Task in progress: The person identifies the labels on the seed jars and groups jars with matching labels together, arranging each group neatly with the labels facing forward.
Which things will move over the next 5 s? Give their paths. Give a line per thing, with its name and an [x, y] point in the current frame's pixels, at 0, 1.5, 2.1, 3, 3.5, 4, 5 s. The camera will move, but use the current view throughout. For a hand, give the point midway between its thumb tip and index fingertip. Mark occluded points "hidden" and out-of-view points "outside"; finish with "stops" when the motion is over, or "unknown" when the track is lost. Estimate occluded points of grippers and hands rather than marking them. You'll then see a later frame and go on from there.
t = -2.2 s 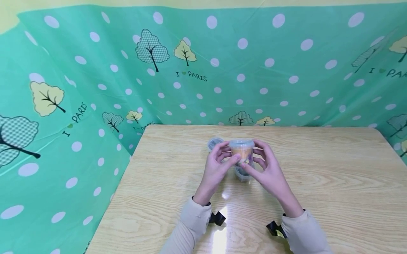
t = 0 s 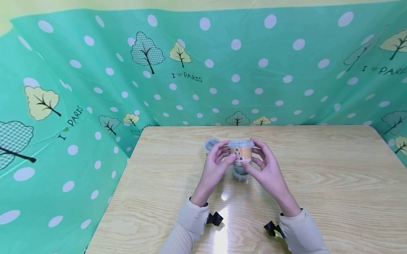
clear seed jar with orange label: [241, 152] [239, 152] [238, 151] [238, 147] [237, 143] stops
left hand: [231, 149] [229, 149] [227, 147] [227, 143] [225, 138] stops
right hand: [246, 151] [247, 147] [246, 146] [245, 140] [244, 137] [241, 135] [241, 139]

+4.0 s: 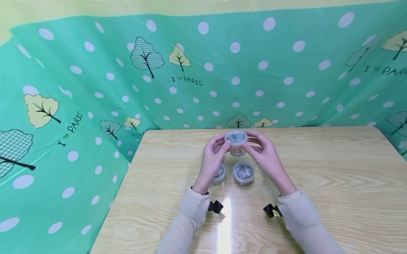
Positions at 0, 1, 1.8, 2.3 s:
left hand: [226, 138] [228, 141] [231, 145] [232, 148]
right hand: [242, 138] [242, 141] [244, 145] [246, 148]

